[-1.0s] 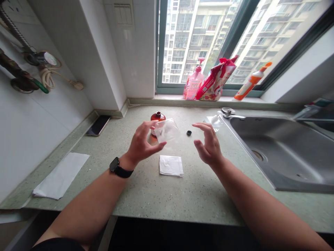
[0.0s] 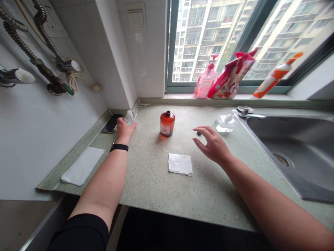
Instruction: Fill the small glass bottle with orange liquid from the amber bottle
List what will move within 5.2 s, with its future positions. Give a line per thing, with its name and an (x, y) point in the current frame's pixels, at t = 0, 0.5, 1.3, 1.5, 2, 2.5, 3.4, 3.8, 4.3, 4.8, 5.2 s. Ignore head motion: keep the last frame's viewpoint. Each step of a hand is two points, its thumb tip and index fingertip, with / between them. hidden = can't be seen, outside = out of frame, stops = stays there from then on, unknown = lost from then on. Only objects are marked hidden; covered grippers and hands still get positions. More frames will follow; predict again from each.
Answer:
clear square bottle: (225, 125) (225, 125) (225, 123) (226, 122) (228, 119) (190, 138) (183, 144) stops
white pump head with tube: (230, 117) (230, 117) (233, 115) (234, 114) (240, 108) (193, 125) (195, 138) (194, 139) (192, 135) (195, 138) (194, 136)
left hand: (137, 124)/(125, 120) (137, 123)/(125, 116) (174, 141)/(172, 144) (174, 141)/(172, 144) (176, 143)/(174, 143) (185, 155)/(181, 128) (187, 156)/(180, 137) (187, 157)/(181, 139) (184, 154)/(177, 137) (186, 156)/(180, 138) (185, 154)/(177, 136)
right hand: (194, 139)/(192, 132) (196, 138)/(194, 130) (223, 123)/(243, 117) (219, 123)/(239, 117) (226, 121)/(241, 112) (191, 146)/(198, 124) (186, 147)/(190, 138) (186, 147)/(189, 142) (195, 137)/(195, 124) (188, 146)/(193, 125) (195, 138)/(198, 124)

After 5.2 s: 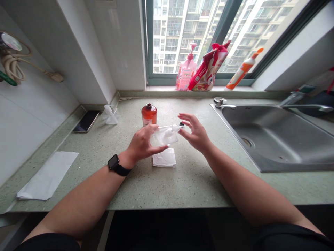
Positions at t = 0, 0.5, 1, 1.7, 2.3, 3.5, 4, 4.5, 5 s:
white pump head with tube: (175, 128) (173, 129) (173, 133) (171, 128) hidden (179, 121) (182, 128) (197, 117) (202, 121)
right hand: (177, 130)/(179, 116) (176, 130)/(180, 115) (168, 145)/(171, 121) (169, 140)/(171, 129) (176, 132)/(177, 125) (185, 122)/(185, 117) (186, 132)/(184, 117) (192, 123)/(193, 117) (197, 124)/(195, 121)

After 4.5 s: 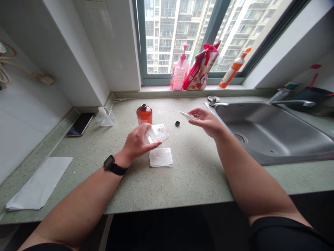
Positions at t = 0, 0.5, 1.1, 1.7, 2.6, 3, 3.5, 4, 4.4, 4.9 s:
clear square bottle: (157, 134) (158, 134) (158, 134) (158, 134) (163, 133) (170, 123) (171, 122) (174, 120) (176, 116) (174, 91)
white pump head with tube: (187, 116) (195, 120) (193, 123) (188, 122) stops
amber bottle: (145, 116) (145, 116) (145, 116) (145, 116) (145, 116) (145, 116) (144, 121) (139, 120) (131, 116) (130, 116)
left hand: (160, 143)/(152, 129) (160, 142)/(152, 129) (161, 143)/(152, 129) (161, 143)/(152, 129) (162, 145)/(155, 124) (145, 123)/(134, 111) (150, 127)/(142, 116) (147, 127)/(136, 115) (141, 122)/(129, 111) (142, 123)/(131, 111)
right hand: (187, 122)/(187, 116) (192, 123)/(190, 120) (191, 124)/(188, 122) (191, 122)/(187, 117) (165, 145)/(163, 127) (168, 134)/(171, 119) (169, 131)/(172, 119) (171, 129)/(175, 115) (173, 126)/(177, 111) (171, 105)/(176, 87)

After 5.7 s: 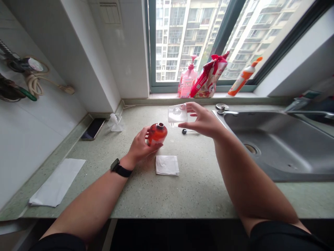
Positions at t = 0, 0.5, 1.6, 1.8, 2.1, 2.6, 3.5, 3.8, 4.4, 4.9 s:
clear square bottle: (177, 114) (176, 122) (179, 124) (179, 125) (179, 124) (180, 123) stops
right hand: (178, 127)/(180, 109) (179, 131)/(177, 115) (180, 133)/(173, 116) (180, 132)/(173, 115) (181, 132)/(172, 113) (182, 131)/(174, 114) (182, 129)/(173, 113) stops

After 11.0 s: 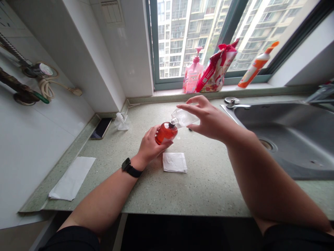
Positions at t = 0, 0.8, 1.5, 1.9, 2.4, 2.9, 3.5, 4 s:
right hand: (189, 124)/(177, 108) (188, 124)/(176, 109) (188, 124)/(176, 107) (182, 127)/(175, 107) (180, 125)/(174, 107) stops

